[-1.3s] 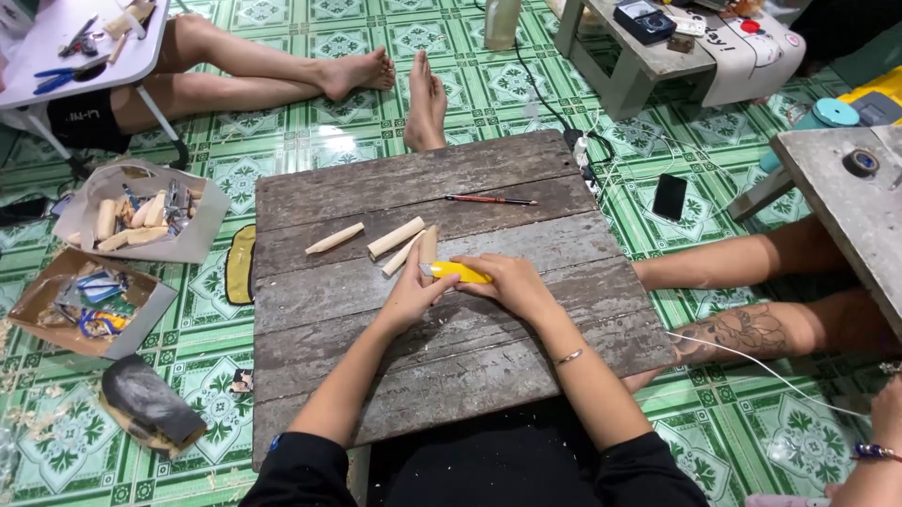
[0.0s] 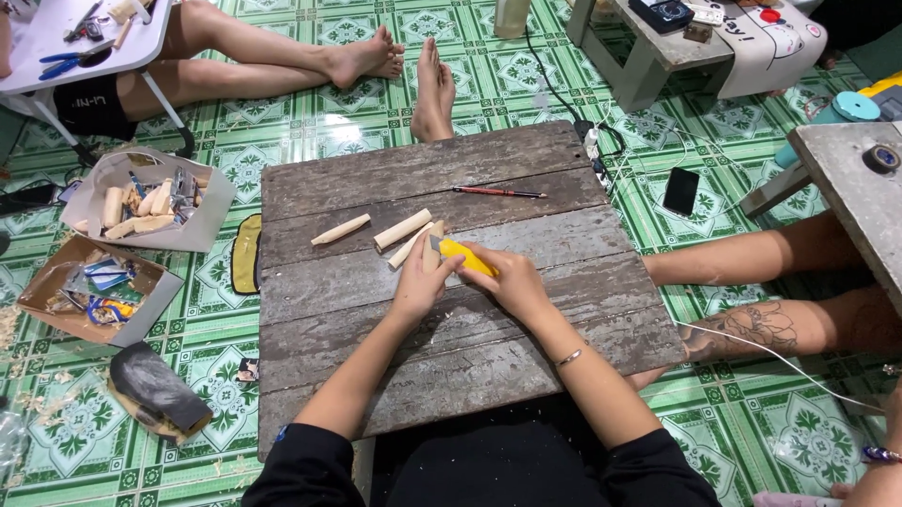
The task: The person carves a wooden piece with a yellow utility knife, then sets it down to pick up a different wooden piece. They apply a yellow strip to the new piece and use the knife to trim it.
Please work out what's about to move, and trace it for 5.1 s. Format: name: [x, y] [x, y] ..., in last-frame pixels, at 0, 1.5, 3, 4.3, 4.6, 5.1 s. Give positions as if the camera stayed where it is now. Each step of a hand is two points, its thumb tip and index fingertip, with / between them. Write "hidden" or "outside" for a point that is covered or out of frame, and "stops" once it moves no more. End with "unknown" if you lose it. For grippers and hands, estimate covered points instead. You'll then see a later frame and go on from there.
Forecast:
right hand: [465, 273]/[462, 247] [468, 283]/[462, 254] [471, 280]/[468, 252] [476, 277]/[482, 256] stops

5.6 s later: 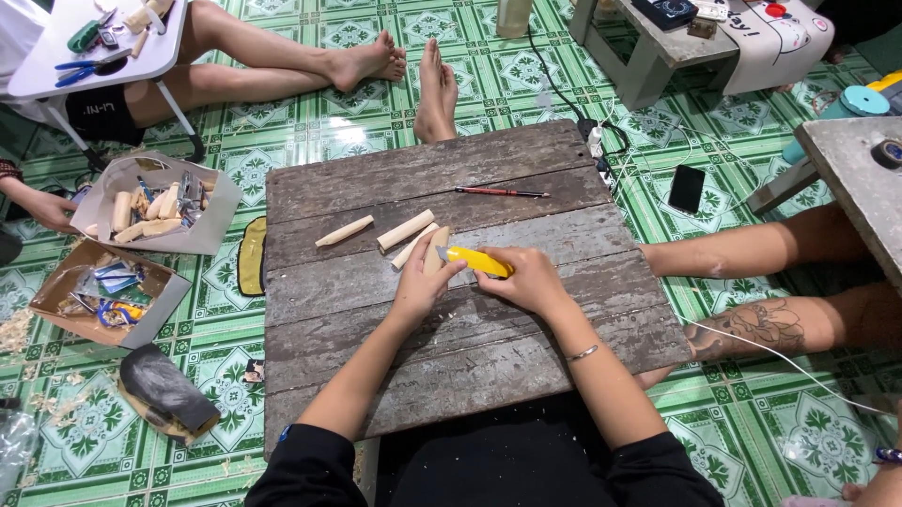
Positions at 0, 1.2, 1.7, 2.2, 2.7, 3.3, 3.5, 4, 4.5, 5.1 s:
left hand: [466, 261]/[444, 228] [458, 273]/[432, 231] [458, 277]/[433, 234] [463, 277]/[436, 234] [470, 268]/[437, 221] [468, 263]/[436, 223] [468, 272]/[441, 225] [463, 259]/[443, 228] [467, 268]/[439, 226] [465, 270]/[440, 225]

